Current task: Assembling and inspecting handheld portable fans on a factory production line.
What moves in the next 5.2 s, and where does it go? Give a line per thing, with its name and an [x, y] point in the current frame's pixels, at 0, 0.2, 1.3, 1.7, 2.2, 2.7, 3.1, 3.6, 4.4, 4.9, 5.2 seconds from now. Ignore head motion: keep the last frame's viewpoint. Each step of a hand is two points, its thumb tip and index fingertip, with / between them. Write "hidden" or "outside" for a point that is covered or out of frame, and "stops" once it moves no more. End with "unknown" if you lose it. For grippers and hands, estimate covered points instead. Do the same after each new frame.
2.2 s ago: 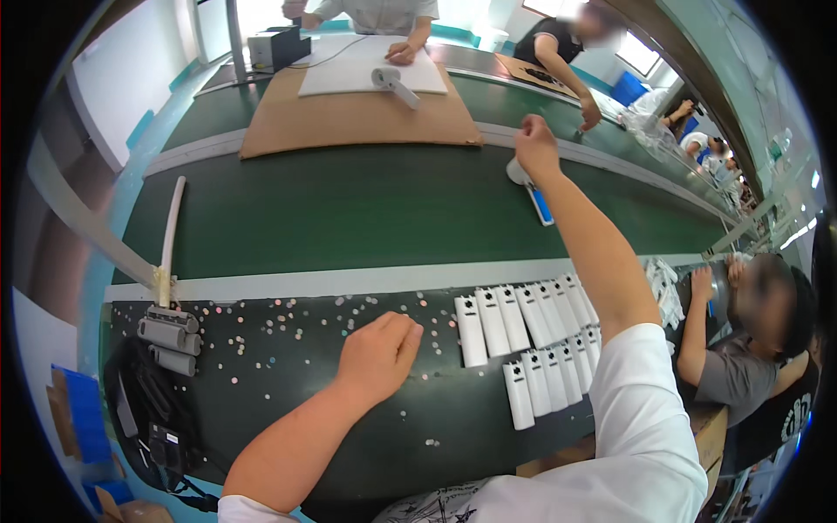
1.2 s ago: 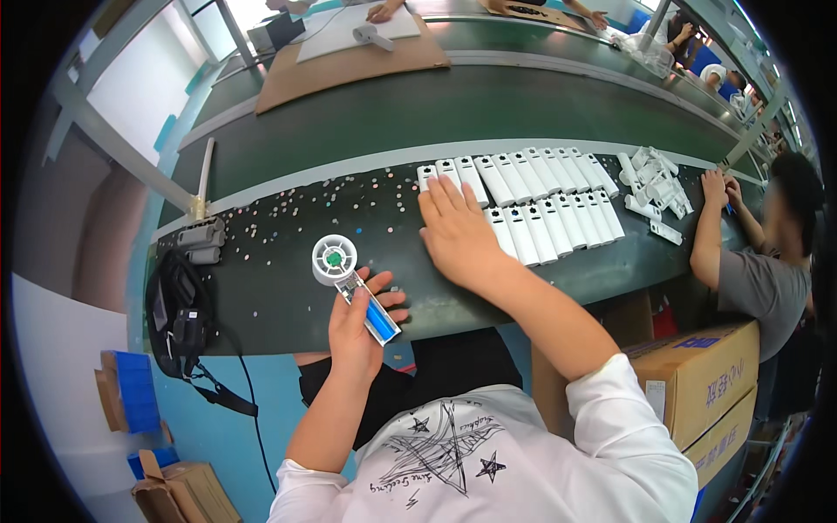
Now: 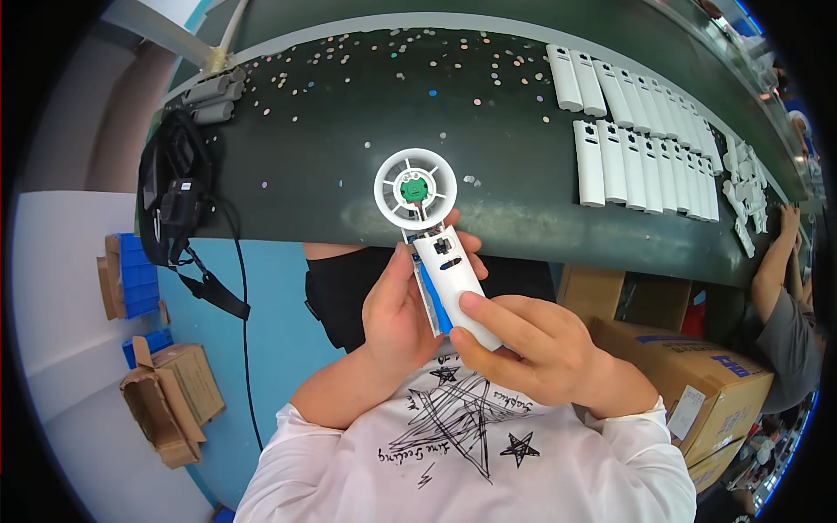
white handheld fan with blue battery: [424, 235] [429, 236] [446, 246] [441, 244] [437, 215] [457, 207] [462, 218] [445, 277] [471, 298] [458, 298] [466, 295]
white plastic handle cover: [458, 285] [456, 285] [467, 285] [467, 283] [464, 250] [485, 248] [497, 253] [488, 313] [496, 340] [476, 329] [468, 330]
left hand: [393, 244]/[452, 214] [400, 247]/[457, 217] [412, 247]/[469, 214] [432, 261]/[476, 222] [440, 216]/[461, 198] [461, 227]/[478, 189] [419, 233]/[346, 137] [467, 333]/[355, 201] [482, 340]/[391, 223] [467, 347]/[334, 238] [460, 334]/[322, 236]
right hand: [487, 348]/[464, 337] [485, 348]/[462, 338] [488, 346]/[461, 331] [488, 348]/[463, 326] [485, 308]/[484, 251] [506, 281]/[477, 268] [527, 291]/[498, 271] [524, 355]/[509, 305] [505, 372]/[515, 330] [494, 351]/[514, 292] [492, 358]/[506, 294]

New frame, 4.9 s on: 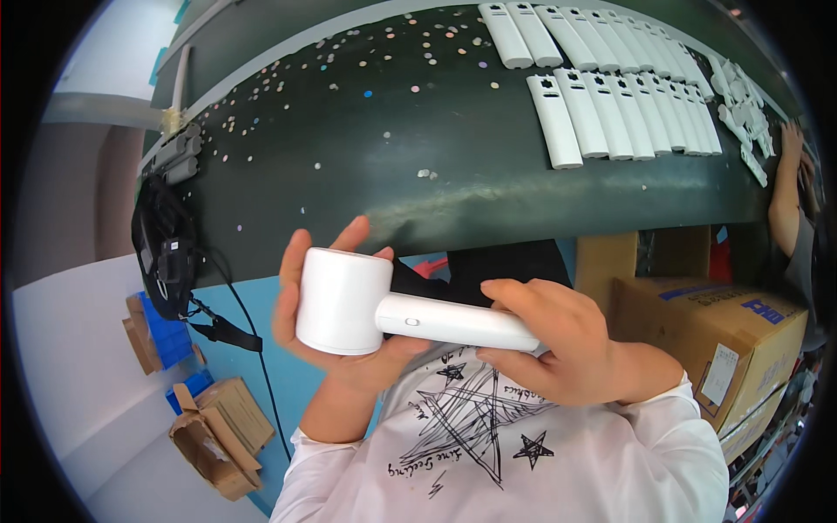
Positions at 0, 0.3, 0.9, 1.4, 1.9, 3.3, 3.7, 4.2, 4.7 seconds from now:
white handheld fan with blue battery: [405, 315] [405, 315] [406, 296] [409, 303] [427, 253] [448, 247] [468, 259] [491, 167] outside
white plastic handle cover: [458, 332] [453, 333] [451, 315] [457, 318] [483, 292] [497, 285] [508, 297] [534, 219] outside
left hand: [444, 356]/[279, 280] [428, 346]/[268, 281] [425, 319]/[266, 260] [446, 336]/[281, 283] [466, 319]/[336, 175] [485, 315]/[350, 168] [511, 318]/[387, 178] [471, 237]/[382, 124] [488, 94]/[482, 100]
right hand: [482, 351]/[484, 289] [477, 361]/[477, 292] [476, 351]/[485, 292] [473, 341]/[470, 275] [520, 279]/[459, 321] [519, 264]/[450, 278] [522, 269]/[465, 306] [547, 206]/[504, 179] outside

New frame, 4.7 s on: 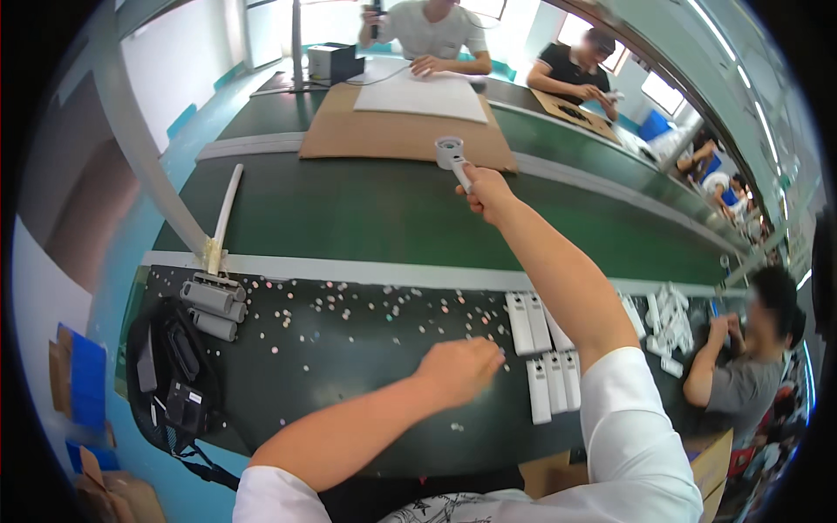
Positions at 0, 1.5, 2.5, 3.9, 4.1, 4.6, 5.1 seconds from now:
white handheld fan with blue battery: [456, 163] [418, 107] [418, 107] hidden hidden hidden hidden
left hand: [497, 362]/[488, 361] [465, 355]/[466, 349] [471, 364]/[477, 355] [415, 316]/[426, 322] [412, 316]/[425, 323] [413, 315]/[424, 323] [413, 322]/[421, 331]
right hand: [464, 161]/[459, 176] [386, 413]/[381, 396] [402, 418]/[389, 397] [392, 448]/[380, 441] [393, 448]/[378, 441] [394, 447]/[384, 442] [392, 448]/[376, 441]

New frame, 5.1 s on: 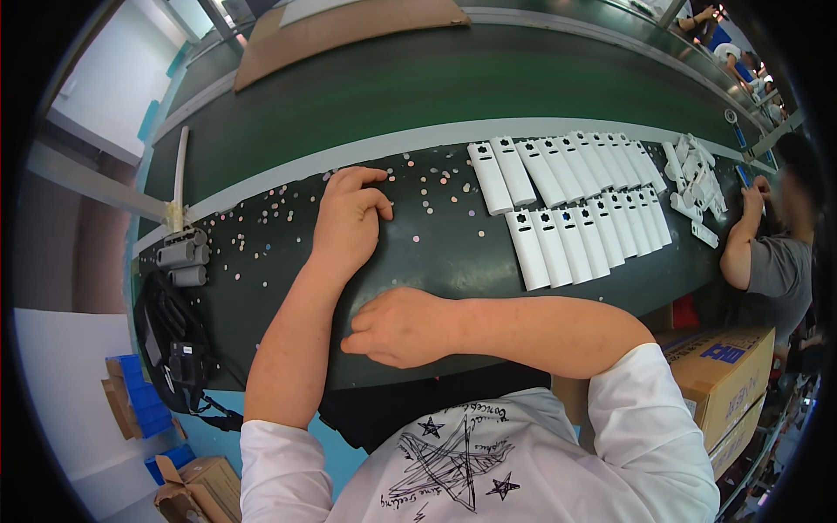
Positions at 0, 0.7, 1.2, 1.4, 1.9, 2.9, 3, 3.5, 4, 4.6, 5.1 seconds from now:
left hand: [370, 204]/[382, 213] [361, 204]/[372, 207] [366, 202]/[376, 204] [362, 202]/[374, 204] [370, 200]/[385, 201] [380, 196]/[394, 196] [382, 207]/[383, 207] [357, 205]/[363, 210] [357, 202]/[368, 203] [377, 194]/[388, 193] [370, 200]/[379, 182]
right hand: [373, 353]/[353, 348] [362, 350]/[356, 342] [365, 351]/[359, 344] [369, 352]/[356, 347] [372, 350]/[361, 346] [380, 346]/[361, 341] [370, 349]/[355, 340] [355, 345]/[346, 341] [357, 342]/[347, 339] [374, 345]/[362, 341] [361, 349]/[353, 344]

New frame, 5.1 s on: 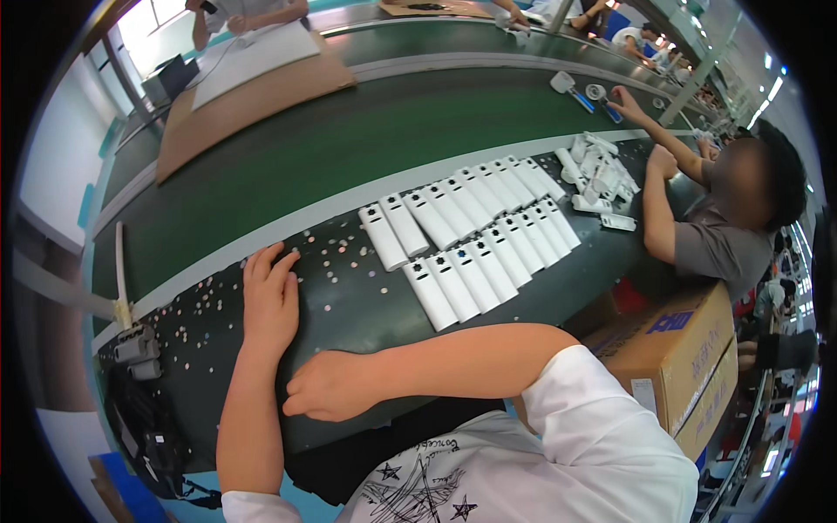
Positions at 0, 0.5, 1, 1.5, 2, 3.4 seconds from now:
white handheld fan with blue battery: [572, 92] [572, 92] [572, 92] [552, 86] [546, 92] [293, 479]
white plastic handle cover: [382, 237] [382, 237] [382, 237] [382, 237] [382, 237] [371, 278]
left hand: [286, 278]/[291, 259] [287, 275]/[293, 258] [287, 277]/[293, 260] [278, 289]/[281, 276] [285, 293]/[288, 280] [288, 427]/[316, 393]
right hand: [309, 414]/[301, 410] [309, 412]/[299, 408] [315, 420]/[304, 414] [555, 98]/[554, 96] [561, 113]/[565, 107] [390, 323]/[368, 311]

